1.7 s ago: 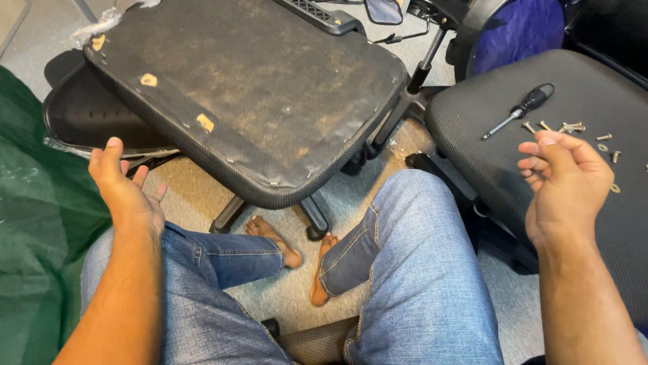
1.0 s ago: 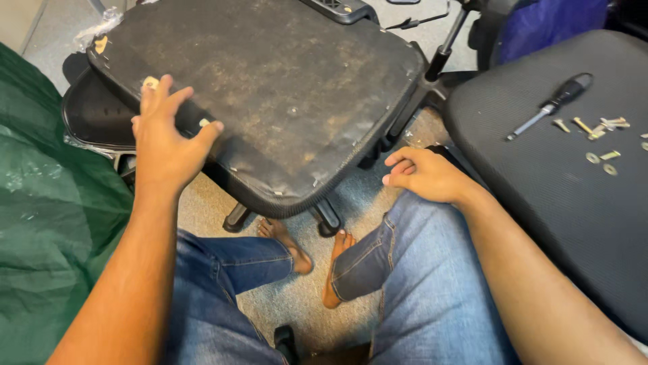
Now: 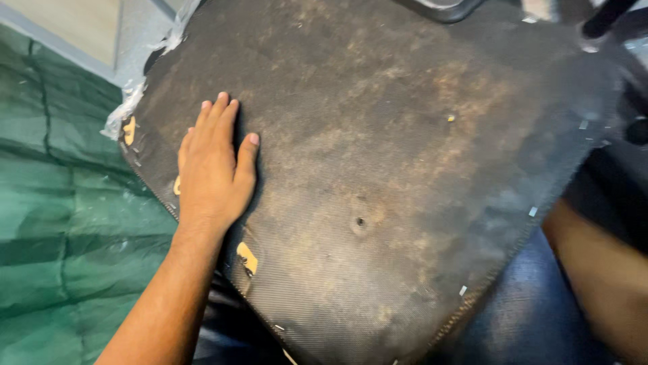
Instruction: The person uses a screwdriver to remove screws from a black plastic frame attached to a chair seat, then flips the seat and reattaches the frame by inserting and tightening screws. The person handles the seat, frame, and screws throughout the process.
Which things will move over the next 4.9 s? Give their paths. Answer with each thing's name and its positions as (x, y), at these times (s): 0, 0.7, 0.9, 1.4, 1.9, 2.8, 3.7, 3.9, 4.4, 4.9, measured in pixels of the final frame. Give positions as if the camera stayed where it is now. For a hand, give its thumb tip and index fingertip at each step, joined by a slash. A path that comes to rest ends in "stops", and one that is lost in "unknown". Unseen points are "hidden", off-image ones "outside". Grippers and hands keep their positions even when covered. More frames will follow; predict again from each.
black fabric chair seat: (359, 152) (358, 146) (363, 144) (339, 151) (335, 181) (287, 254) stops
left hand: (251, 140)/(230, 101) (260, 135)/(242, 94) (278, 145)/(259, 102) (298, 168)/(271, 126) (323, 192)/(297, 140) (329, 164)/(326, 114) unknown
right hand: (489, 171)/(493, 169) (505, 190)/(511, 186) (524, 188)/(529, 182) (562, 218)/(578, 213) (617, 298)/(619, 313) unknown

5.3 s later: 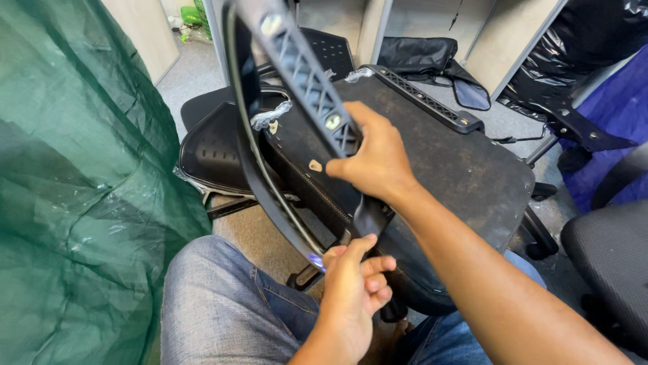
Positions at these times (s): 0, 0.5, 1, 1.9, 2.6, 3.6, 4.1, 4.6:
black fabric chair seat: (405, 172) (405, 172) (400, 155) (406, 150) (403, 155) (395, 154) stops
black plastic armrest frame: (319, 132) (314, 178) (311, 179) (350, 209) (345, 207) (340, 206) stops
left hand: (370, 234)/(350, 246) (289, 166)/(282, 181) (277, 138)/(285, 142) (295, 191)/(295, 198) (281, 188)/(243, 187) (280, 184)/(245, 161) stops
right hand: (327, 162)/(332, 111) (323, 202)/(324, 155) (321, 203)/(321, 155) (407, 277)/(440, 214) (413, 266)/(435, 219) (397, 270)/(429, 225) (389, 272)/(424, 228) (395, 267)/(427, 225)

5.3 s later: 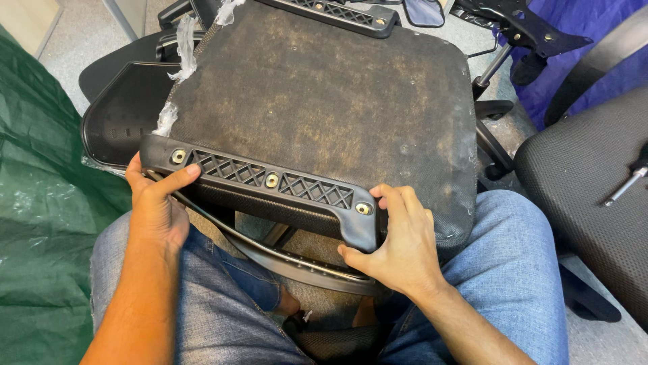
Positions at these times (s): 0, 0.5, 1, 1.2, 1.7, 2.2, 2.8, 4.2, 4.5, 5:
black plastic armrest frame: (270, 187) (270, 186) (276, 183) (275, 185) (269, 183) (262, 179) (255, 181) (250, 177) stops
left hand: (194, 172)/(150, 145) (192, 173)/(144, 144) (196, 172)/(146, 144) (195, 173)/(146, 140) (188, 170)/(148, 139) (181, 162)/(147, 137) (174, 160)/(138, 135) (261, 168)/(242, 170) (259, 167)/(236, 180) (305, 181)/(259, 188)
right hand: (345, 249)/(373, 192) (349, 245)/(376, 189) (353, 242)/(379, 190) (348, 246)/(378, 191) (339, 249)/(372, 187) (328, 244)/(365, 183) (325, 252)/(357, 185) (327, 246)/(355, 190) (325, 249)/(352, 189) (327, 247)/(350, 189)

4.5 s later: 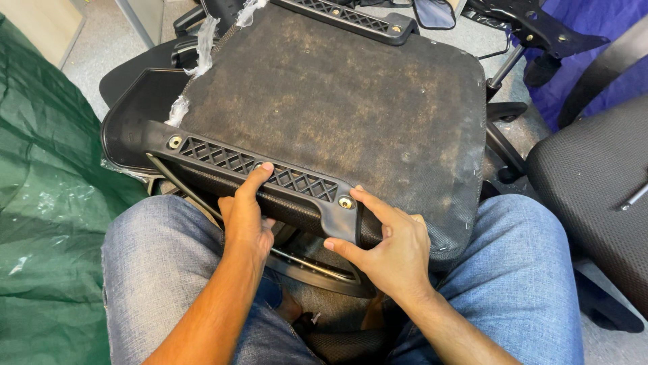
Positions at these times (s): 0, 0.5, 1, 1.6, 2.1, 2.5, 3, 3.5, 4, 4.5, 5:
small metal screw: hidden hidden hidden outside outside outside outside (585, 175) (404, 175) (349, 196) (346, 201)
left hand: (266, 167)/(245, 180) (310, 181)/(266, 188) (318, 179)/(279, 186) (316, 178)/(293, 182) (315, 179)/(290, 179) (312, 181)/(278, 188) (312, 181)/(270, 194) (316, 181)/(273, 200) (318, 179)/(278, 195) stops
right hand: (327, 248)/(355, 190) (329, 246)/(353, 190) (341, 239)/(355, 197) (426, 196)/(426, 175) outside outside outside (599, 123)/(606, 109) (412, 162)/(408, 150) (352, 192)/(349, 180) (354, 196)/(352, 185)

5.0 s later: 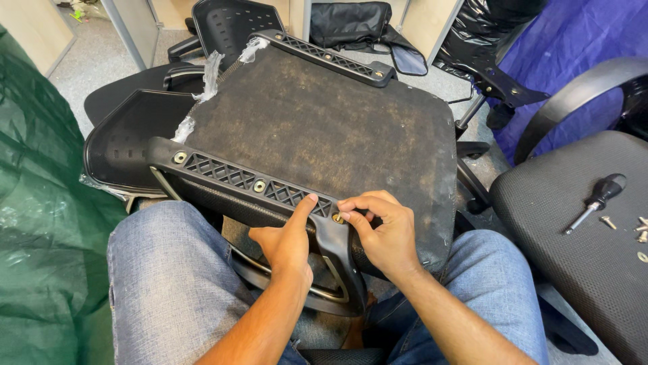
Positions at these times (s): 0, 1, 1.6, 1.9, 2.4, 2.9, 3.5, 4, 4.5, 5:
black-handled screwdriver: (595, 204) (595, 204) (595, 204) (595, 204) (595, 204) (591, 191) (499, 165) (421, 169) (394, 171) (381, 177)
left hand: (311, 197)/(272, 209) (311, 197)/(270, 211) (328, 204)/(286, 213) (328, 207)/(283, 217) (325, 206)/(279, 216) (324, 206)/(280, 217) (327, 206)/(283, 217) stops
right hand: (344, 212)/(342, 202) (338, 225)/(336, 213) (332, 219)/(338, 211) (346, 219)/(353, 200) (590, 150)/(619, 147) (576, 172)/(591, 161) (483, 128)/(529, 91) (421, 140)/(488, 76) (386, 153)/(442, 94) (352, 178)/(410, 114)

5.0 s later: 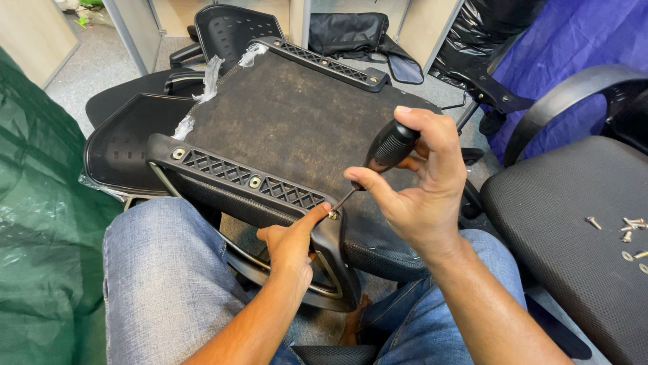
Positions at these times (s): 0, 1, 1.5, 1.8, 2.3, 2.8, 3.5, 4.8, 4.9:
black-handled screwdriver: (373, 167) (374, 168) (367, 168) (371, 166) (369, 165) (369, 163) (375, 163) (363, 158) (360, 158)
right hand: (347, 173)/(401, 112) (367, 160)/(396, 98) (371, 166)/(378, 109) (368, 159)/(381, 102) (368, 162)/(378, 97) (367, 158)/(384, 93) (375, 144)/(387, 94) (351, 149)/(358, 91) (359, 150)/(359, 87)

